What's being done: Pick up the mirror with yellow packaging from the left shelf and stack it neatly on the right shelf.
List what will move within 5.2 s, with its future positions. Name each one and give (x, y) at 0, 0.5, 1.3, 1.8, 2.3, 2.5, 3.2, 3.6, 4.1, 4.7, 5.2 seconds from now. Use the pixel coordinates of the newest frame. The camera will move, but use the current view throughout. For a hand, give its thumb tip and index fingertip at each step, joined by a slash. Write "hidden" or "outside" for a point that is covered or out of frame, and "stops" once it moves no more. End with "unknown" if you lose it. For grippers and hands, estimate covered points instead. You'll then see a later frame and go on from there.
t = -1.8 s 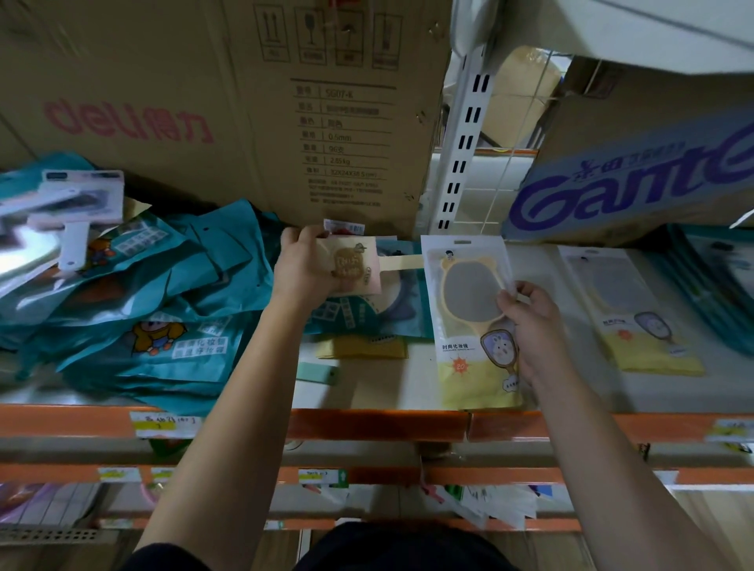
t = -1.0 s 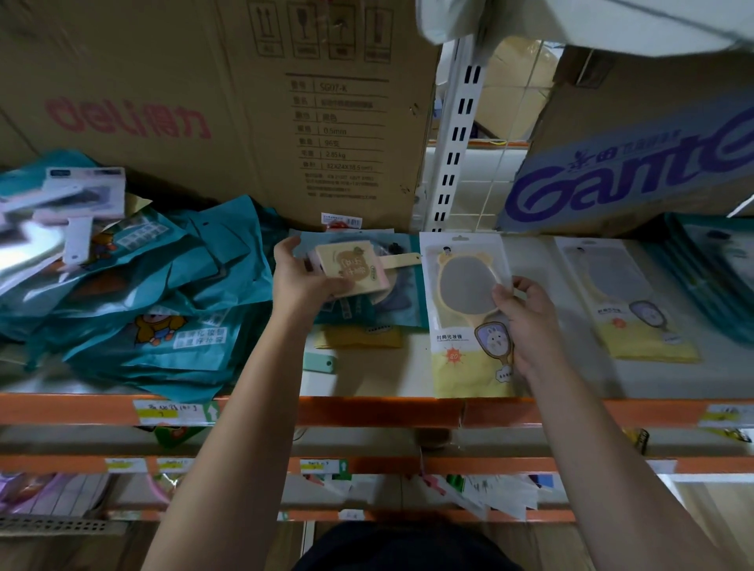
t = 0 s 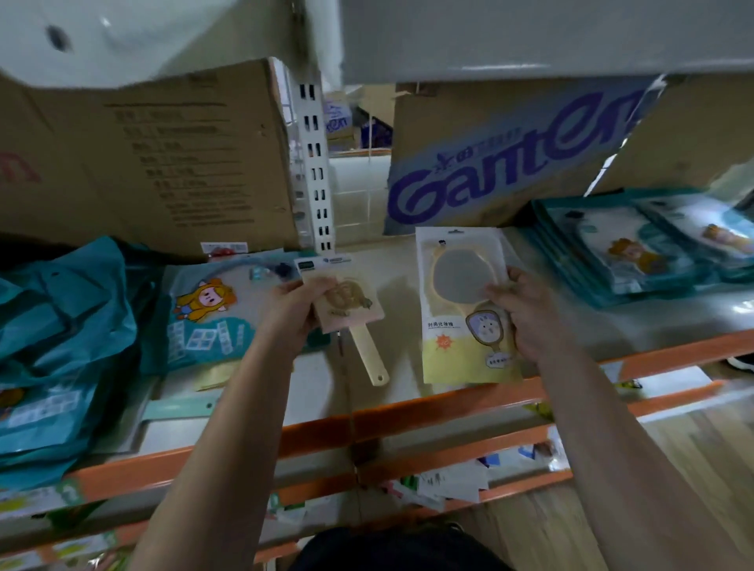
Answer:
beige square hand mirror: (346, 304) (384, 312) (376, 289) (359, 294) (339, 293) stops
yellow mirror in yellow-white packaging: (464, 304) (496, 286) (491, 286) (500, 279) stops
left hand: (335, 282)/(330, 282) (369, 293)/(373, 294) (357, 271)/(354, 272) (350, 273)/(336, 272) (331, 276)/(312, 269) (333, 276)/(311, 271) (315, 286)/(302, 278) (250, 350)/(232, 339) outside outside outside
right hand: (480, 286)/(485, 271) (512, 268)/(516, 266) (497, 266)/(508, 255) (447, 329)/(445, 322) (449, 326)/(445, 321) (447, 328)/(445, 322) (427, 315)/(422, 306) (346, 323)/(333, 302) (152, 367)/(149, 343) outside outside

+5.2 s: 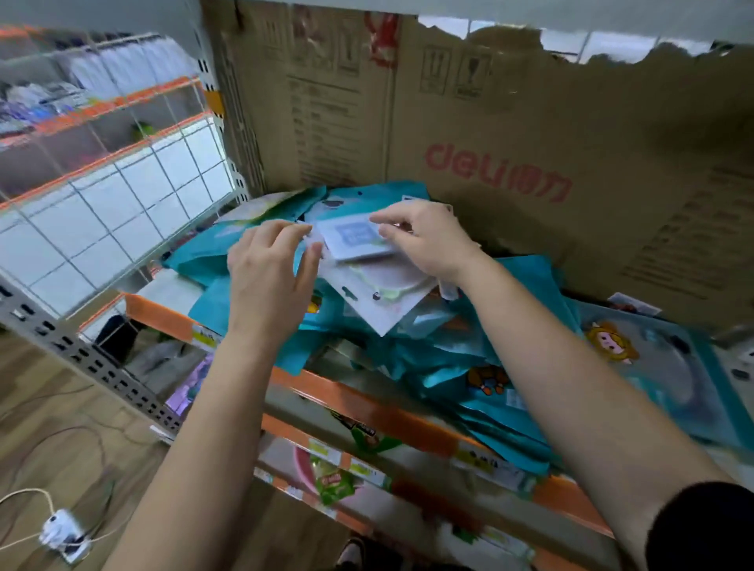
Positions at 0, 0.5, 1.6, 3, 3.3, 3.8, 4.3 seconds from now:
lavender square hand mirror: (357, 237) (359, 235) (557, 321) outside outside outside hidden
lavender square hand mirror: (451, 248) (451, 248) (467, 265) (704, 394) (723, 402) outside outside
left hand: (313, 243)/(305, 229) (295, 225)/(292, 212) (475, 285)/(440, 235) (708, 383)/(707, 385) (735, 396)/(727, 390) outside outside
right hand: (381, 227)/(370, 216) (351, 251)/(365, 209) (578, 313)/(584, 314) outside outside outside outside

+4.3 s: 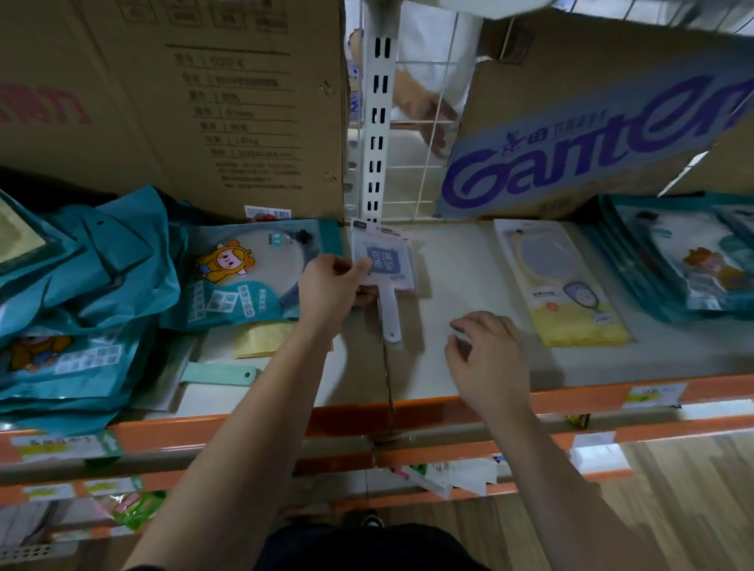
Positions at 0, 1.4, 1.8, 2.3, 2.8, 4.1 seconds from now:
green mirror in yellow-white packaging: (14, 233) (14, 233) (14, 233) outside (36, 259) (239, 302)
orange mirror in teal pouch: outside outside outside outside outside (68, 215)
left hand: (367, 258)/(360, 268) (60, 237)/(54, 233) outside outside outside outside
right hand: (454, 338)/(453, 327) (210, 245)/(211, 236) outside outside outside (202, 267)/(204, 261)

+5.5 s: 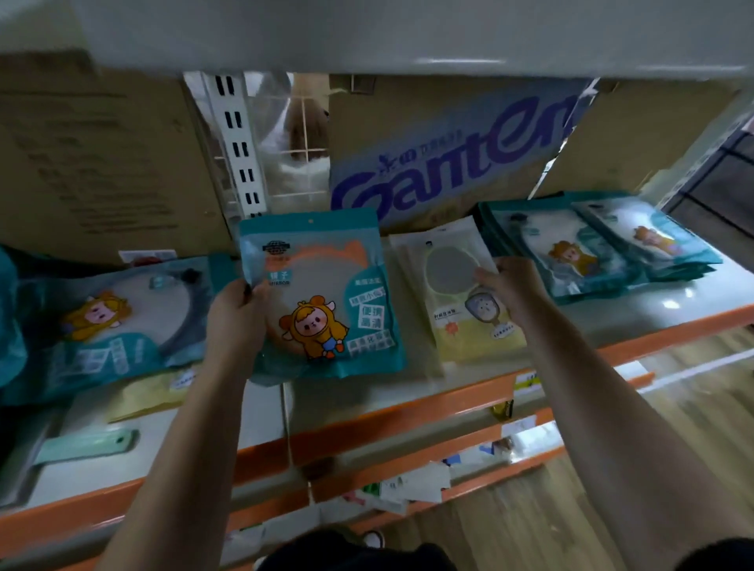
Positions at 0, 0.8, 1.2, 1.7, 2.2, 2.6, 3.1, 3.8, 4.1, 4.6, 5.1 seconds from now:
green mirror in yellow-white packaging: (462, 294) (471, 293) (455, 288) (436, 281) stops
orange mirror in teal pouch: (320, 297) (377, 280) (443, 269) (546, 247) (547, 245) stops
left hand: (260, 284)/(268, 296) (326, 256)/(338, 265) (401, 256)/(414, 257) (520, 236)/(534, 239) (535, 224)/(519, 231) (536, 229)/(524, 240) (538, 255)/(524, 257) (284, 452)/(258, 437) outside/(28, 560) outside outside
right hand: (471, 273)/(481, 283) (476, 262)/(489, 250) (564, 270)/(560, 259) (650, 310)/(633, 310) (653, 310)/(637, 312) (650, 311)/(634, 311) (645, 291)/(628, 293) (399, 380)/(393, 378) (242, 445)/(242, 437) outside outside

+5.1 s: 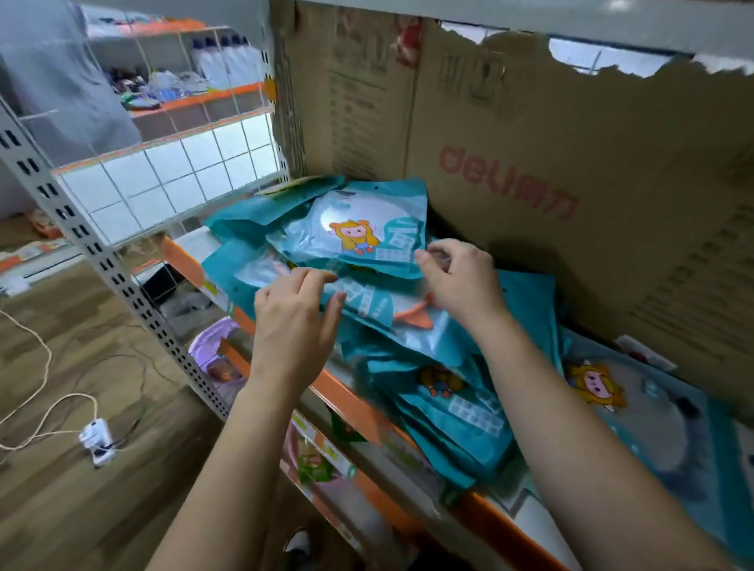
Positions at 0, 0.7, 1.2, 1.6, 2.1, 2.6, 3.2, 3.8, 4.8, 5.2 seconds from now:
white mirror in teal pouch: (356, 230) (400, 232) (467, 328) (473, 346) (495, 360) (651, 475) outside hidden hidden hidden
orange mirror in teal pouch: (395, 312) (395, 312) (366, 267) (380, 278) (378, 276) (490, 339) outside hidden hidden hidden
left hand: (337, 293)/(328, 282) (306, 232)/(307, 223) (381, 261)/(376, 243) (404, 273)/(388, 242) (389, 222)/(376, 236) (453, 289)/(446, 304) outside outside unknown
right hand: (418, 250)/(427, 252) (431, 235)/(433, 236) (540, 352)/(525, 343) (545, 374)/(532, 365) (557, 406)/(543, 394) outside/(708, 563) unknown

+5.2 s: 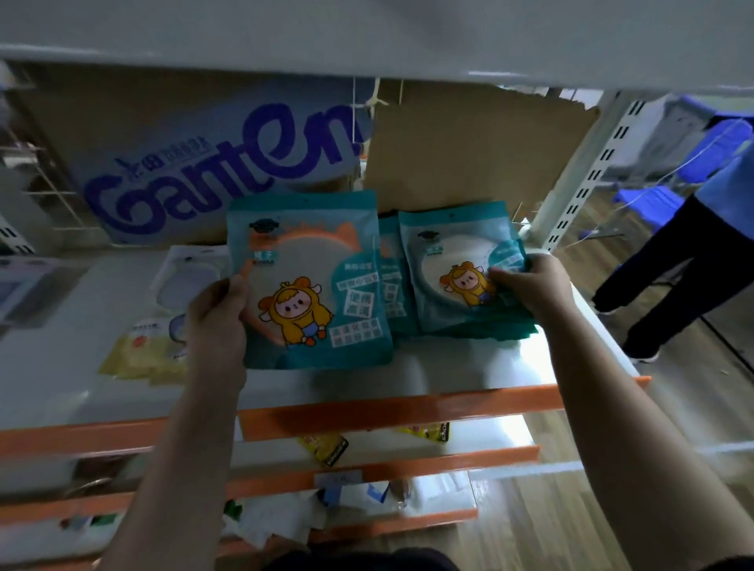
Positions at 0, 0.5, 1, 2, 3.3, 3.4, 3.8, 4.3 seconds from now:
white mirror in teal pouch: (462, 266) (463, 272) (477, 275) (477, 275) hidden hidden hidden hidden
orange mirror in teal pouch: (309, 283) (336, 274) (353, 274) (323, 285) hidden hidden hidden hidden
left hand: (244, 277)/(260, 285) (272, 260)/(283, 273) (311, 249)/(294, 257) (113, 342)/(105, 336) outside outside outside outside
right hand: (487, 267)/(504, 268) (494, 279)/(515, 266) (426, 373)/(432, 372) (233, 365)/(238, 359) outside outside outside outside

